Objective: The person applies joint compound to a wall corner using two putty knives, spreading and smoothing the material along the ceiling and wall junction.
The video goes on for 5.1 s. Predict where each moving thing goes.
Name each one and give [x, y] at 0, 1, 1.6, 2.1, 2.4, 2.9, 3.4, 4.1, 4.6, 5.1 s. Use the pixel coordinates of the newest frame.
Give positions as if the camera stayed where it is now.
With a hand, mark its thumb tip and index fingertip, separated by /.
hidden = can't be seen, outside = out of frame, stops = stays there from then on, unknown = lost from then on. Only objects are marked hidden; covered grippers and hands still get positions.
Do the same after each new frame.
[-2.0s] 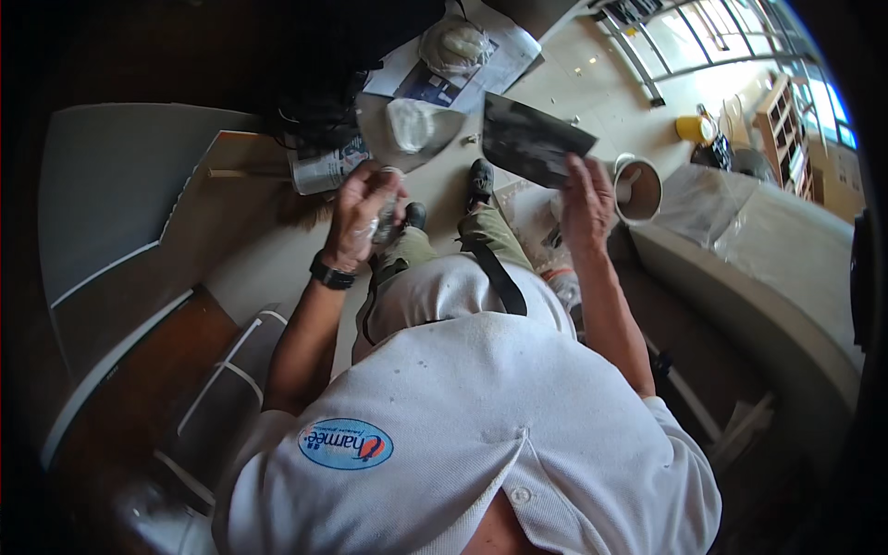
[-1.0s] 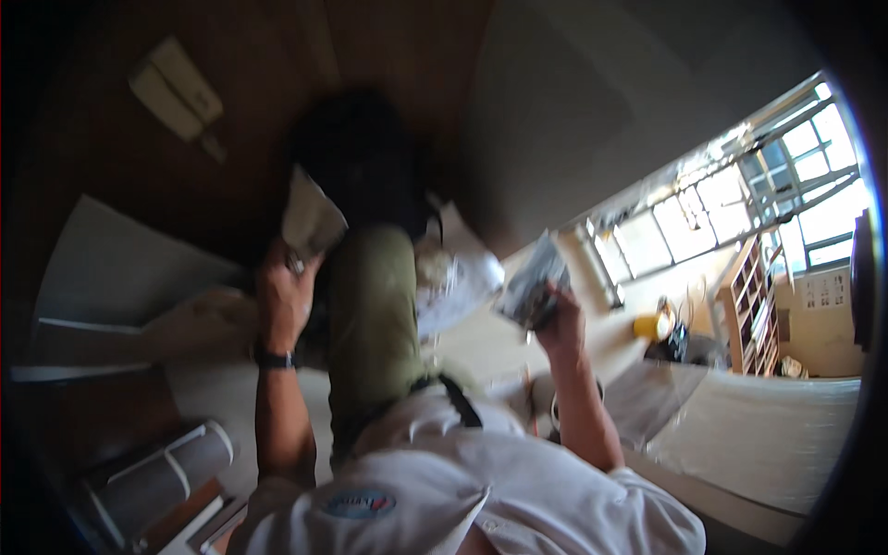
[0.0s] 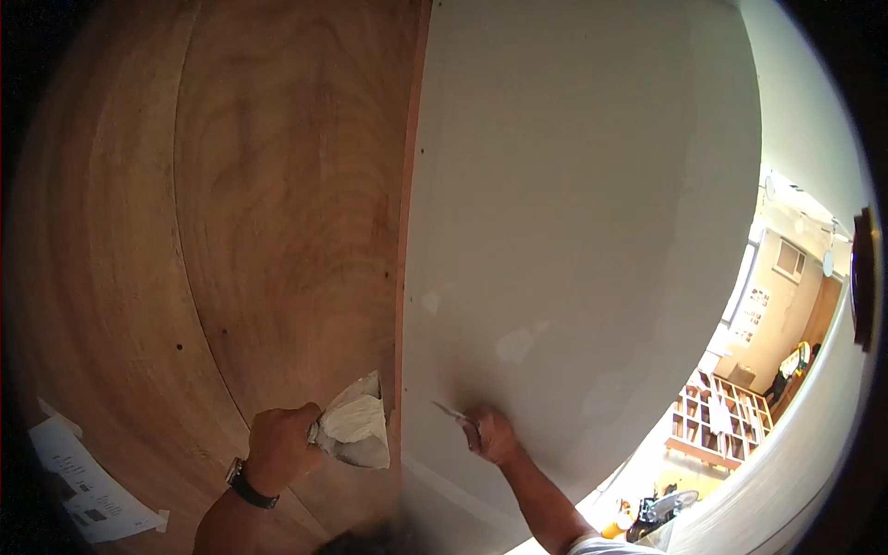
triangular putty knife with handle: [351, 427] [374, 374] [390, 379] [400, 367] [375, 274] [383, 178] [384, 181] [395, 181] [398, 190] [403, 200]
rectangular metal scraper blade: [455, 416] [497, 361] [474, 384] [469, 391] [507, 380] outside outside [469, 0] [476, 23] [458, 173]
left hand: [313, 443]/[314, 424] [334, 361]/[341, 343] [349, 352]/[357, 334] [354, 349]/[361, 338] [341, 267]/[341, 251] [361, 201]/[340, 193] [350, 213]/[333, 205] [353, 211]/[341, 204] [357, 213]/[351, 199] [354, 217]/[354, 201]
right hand: [462, 424]/[468, 415] [552, 411]/[510, 381] [503, 403]/[472, 405] [509, 397]/[475, 402] [528, 358]/[517, 347] [546, 58]/[504, 18] [478, 18]/[449, 8] [476, 14]/[464, 12] [513, 26]/[489, 15] [517, 170]/[472, 174]

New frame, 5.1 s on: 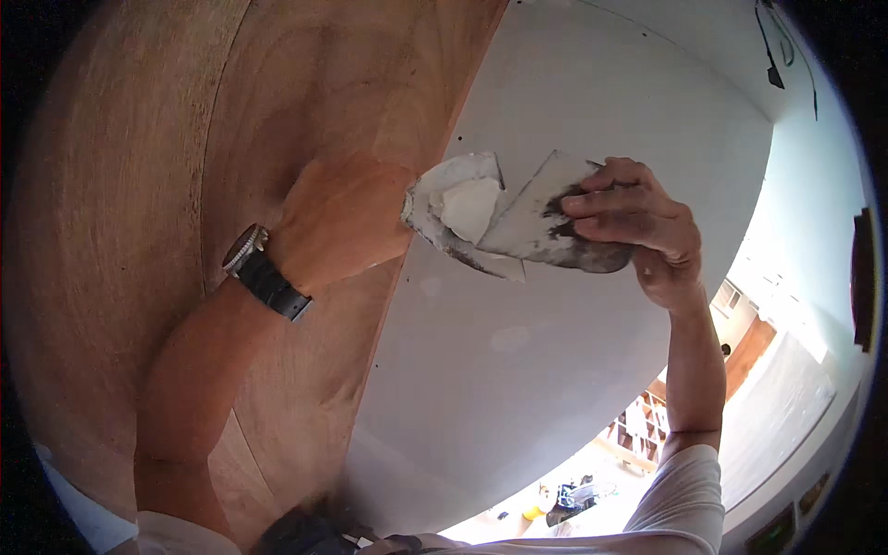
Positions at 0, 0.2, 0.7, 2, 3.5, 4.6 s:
triangular putty knife with handle: [455, 211] [447, 205] [432, 202] [451, 203] [467, 276] [452, 248]
rectangular metal scraper blade: [555, 218] [528, 250] [605, 33] [582, 60] [554, 266] [633, 36]
left hand: [392, 218]/[391, 196] [380, 217]/[390, 185] [363, 215]/[366, 196] [404, 233]/[385, 200] [402, 263]/[407, 253] [380, 257]/[383, 236]
right hand: [608, 234]/[582, 233] [598, 269]/[554, 268] [608, 68]/[588, 34] [605, 65]/[605, 60] [594, 283]/[561, 296] [630, 61]/[612, 31]

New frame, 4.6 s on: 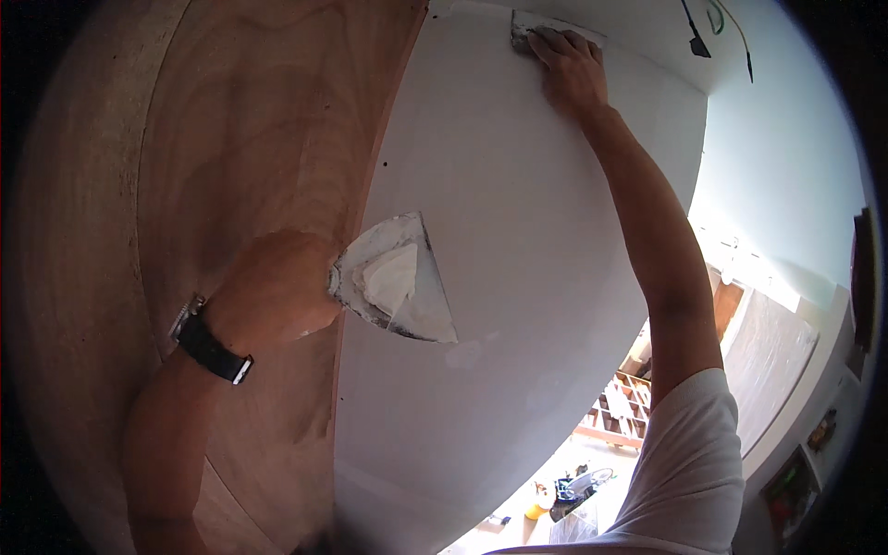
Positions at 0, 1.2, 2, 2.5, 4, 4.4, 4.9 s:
triangular putty knife with handle: [388, 277] [398, 270] [373, 272] [370, 269] [374, 271] [367, 258] [368, 264]
rectangular metal scraper blade: [552, 35] [502, 252] [585, 61] [595, 51] [436, 312] [614, 90] [636, 68]
left hand: [321, 297]/[321, 275] [324, 287]/[318, 276] [319, 290]/[309, 277] [303, 289]/[296, 278] [335, 298]/[323, 278] [323, 281]/[304, 266] [325, 289]/[310, 269]
right hand: [551, 61]/[531, 33] [565, 237]/[525, 248] [624, 104]/[602, 62] [598, 82]/[572, 48] [490, 315]/[452, 336] [641, 133]/[623, 98] [629, 96]/[615, 62]

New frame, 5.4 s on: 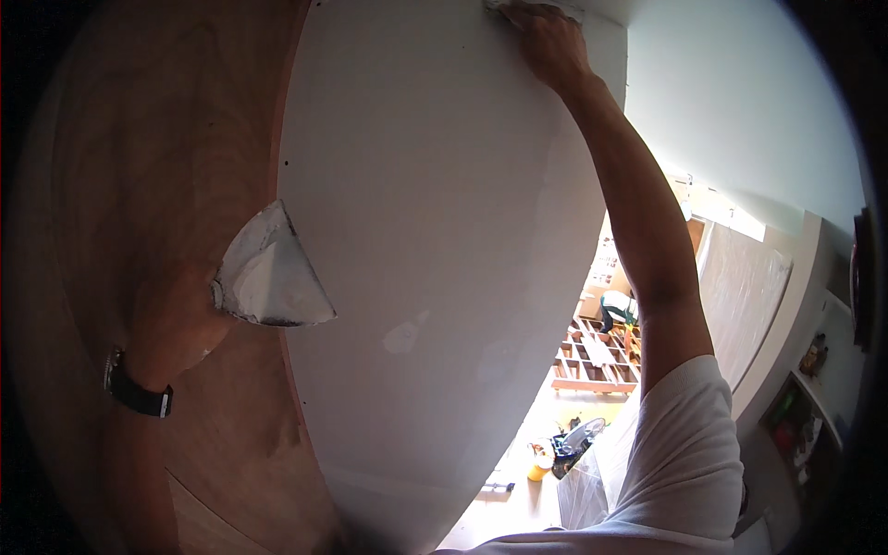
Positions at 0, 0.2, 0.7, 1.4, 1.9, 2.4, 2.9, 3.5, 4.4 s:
triangular putty knife with handle: [266, 275] [273, 268] [310, 271] [322, 299] [330, 323] [289, 301] [288, 296] [276, 304] [327, 293]
rectangular metal scraper blade: [527, 8] [498, 25] [427, 197] [443, 253] [398, 307] [579, 61] [601, 32] [594, 39] [388, 287]
left hand: [226, 312]/[218, 280] [250, 311]/[228, 278] [311, 330]/[282, 325] [284, 345]/[267, 317] [285, 354]/[275, 314] [267, 343]/[258, 306] [266, 340]/[259, 299] [250, 348]/[236, 306] [320, 351]/[299, 334]
right hand: [530, 27]/[505, 10] [541, 47]/[507, 23] [473, 257]/[460, 217] [488, 272]/[452, 263] [450, 324]/[416, 339] [610, 107]/[585, 66] [601, 60]/[584, 26] [607, 55]/[586, 30] [431, 333]/[399, 291]

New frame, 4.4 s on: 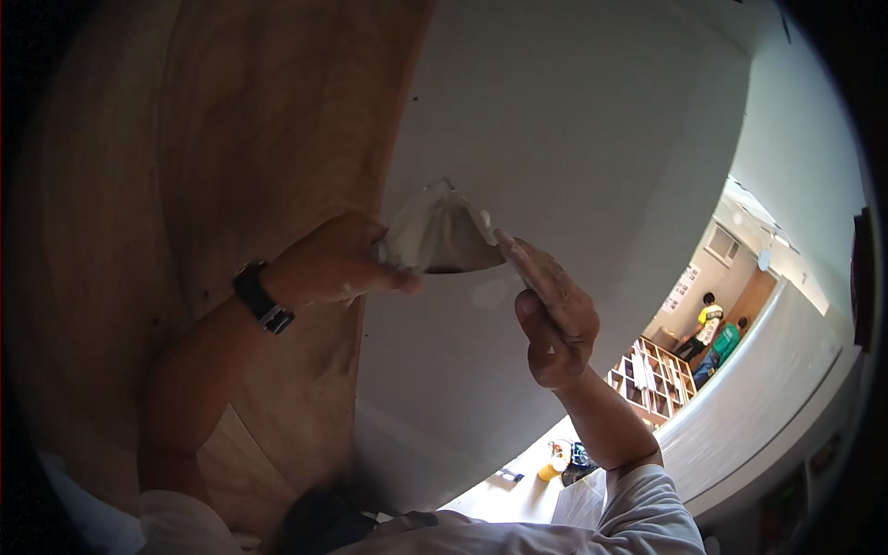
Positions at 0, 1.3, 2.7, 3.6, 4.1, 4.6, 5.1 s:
triangular putty knife with handle: [433, 236] [426, 227] [407, 509] [404, 442] [404, 424] [409, 416] [386, 462]
rectangular metal scraper blade: [505, 243] [587, 279] [395, 437] [366, 422] [365, 421] [347, 415] [344, 415]
left hand: [413, 289]/[392, 269] [395, 275]/[394, 234] [351, 465]/[411, 475] [340, 451]/[391, 443] [339, 445]/[380, 429] [324, 448]/[346, 467] [337, 464]/[351, 476]
right hand: [531, 297]/[517, 249] [615, 295]/[610, 270] [422, 456]/[436, 405] [393, 486]/[400, 464] [402, 465]/[398, 457] [433, 454]/[425, 450] [442, 471]/[424, 475]

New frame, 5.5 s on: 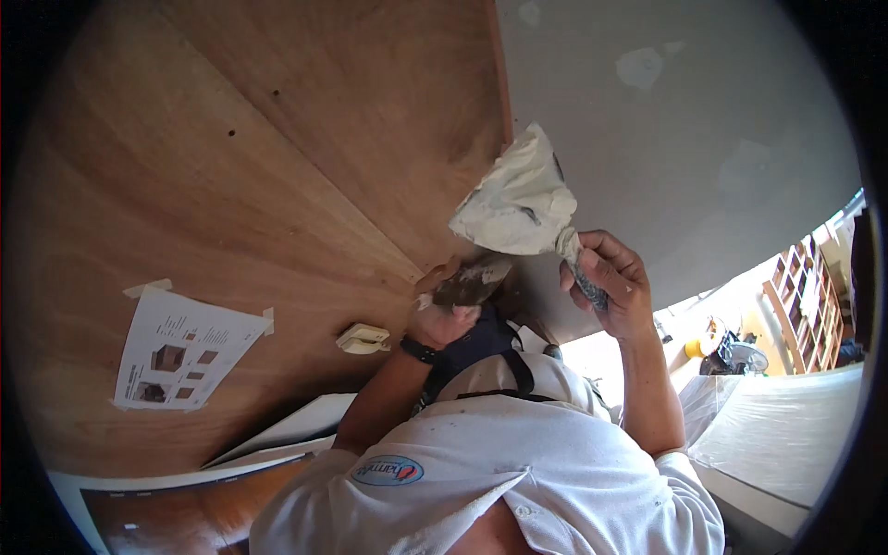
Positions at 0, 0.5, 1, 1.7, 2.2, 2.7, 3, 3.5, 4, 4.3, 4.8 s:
triangular putty knife with handle: [527, 208] [562, 193] [560, 212] [552, 247] [626, 230] [620, 211] [624, 198] [593, 188] [549, 176] [541, 171] [618, 148]
rectangular metal scraper blade: [472, 280] [466, 271] [528, 266] [505, 262] [476, 225] [465, 197] [452, 161] [426, 86] [424, 98] [425, 116] [276, 106]
left hand: [443, 263]/[456, 269] [438, 256]/[452, 238] [495, 243]/[514, 229] [475, 231]/[491, 218] [440, 212]/[456, 191] [434, 192]/[448, 171] [420, 158]/[427, 130] [392, 86]/[404, 59] [435, 110]/[420, 86] [437, 134]/[420, 108] [265, 132]/[232, 114]
right hand: [589, 253]/[567, 246] [586, 268]/[588, 228] [564, 285]/[574, 241] [604, 290]/[586, 264] [631, 292]/[634, 263] [607, 276]/[612, 245] [648, 258]/[646, 232] [646, 257]/[629, 233] [615, 244]/[595, 218] [606, 242]/[583, 208] [648, 212]/[622, 152]

